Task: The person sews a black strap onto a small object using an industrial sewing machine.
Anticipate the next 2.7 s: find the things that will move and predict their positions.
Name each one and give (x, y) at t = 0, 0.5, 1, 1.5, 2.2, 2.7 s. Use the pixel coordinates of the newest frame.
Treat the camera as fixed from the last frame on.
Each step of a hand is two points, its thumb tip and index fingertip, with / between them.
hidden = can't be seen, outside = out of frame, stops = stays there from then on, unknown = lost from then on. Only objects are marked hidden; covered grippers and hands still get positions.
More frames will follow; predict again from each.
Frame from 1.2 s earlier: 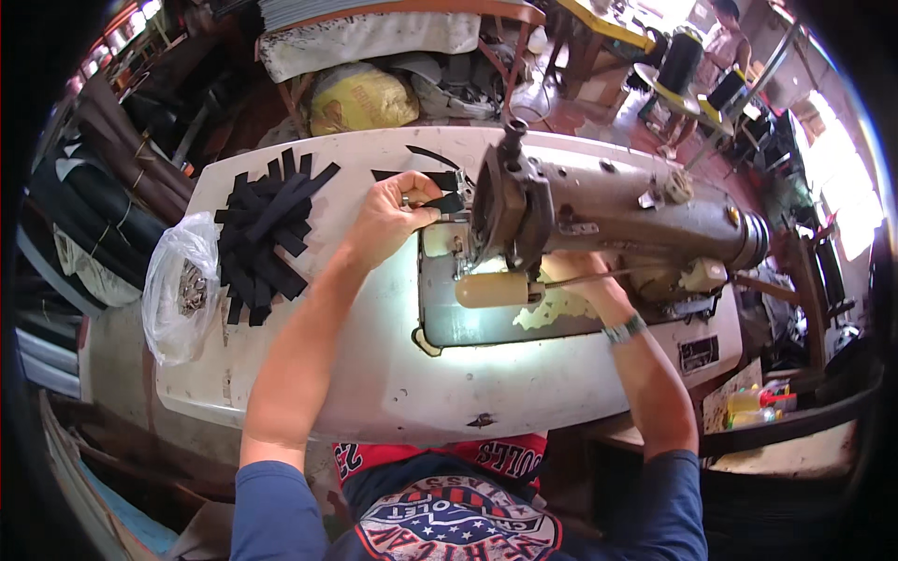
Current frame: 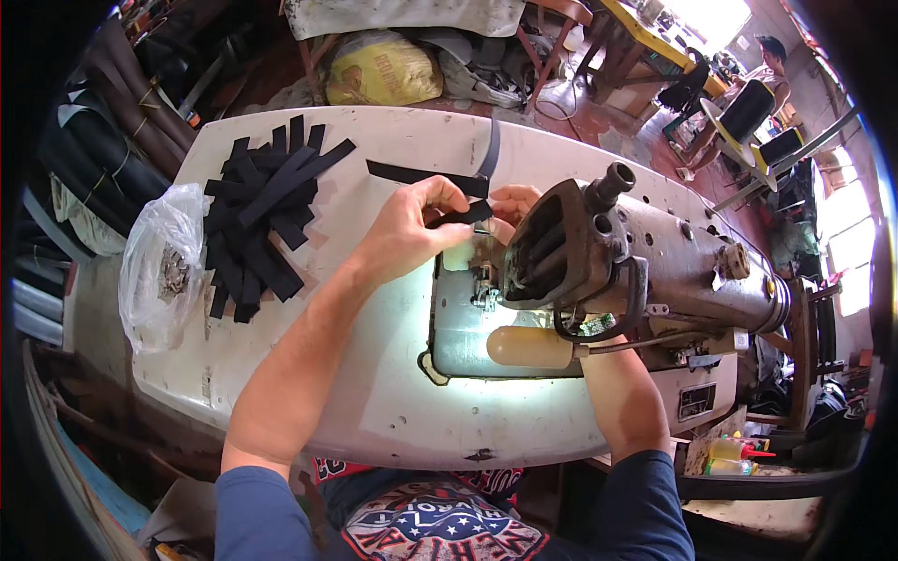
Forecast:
long black strap folded in a V: (466, 182) (467, 195) (472, 198) (478, 196) (470, 188) (464, 177)
right hand: (500, 227)/(496, 195) (502, 225)/(492, 216) (499, 220)/(494, 220) (514, 225)/(501, 207) (518, 231)/(513, 201) (505, 214)/(503, 190)

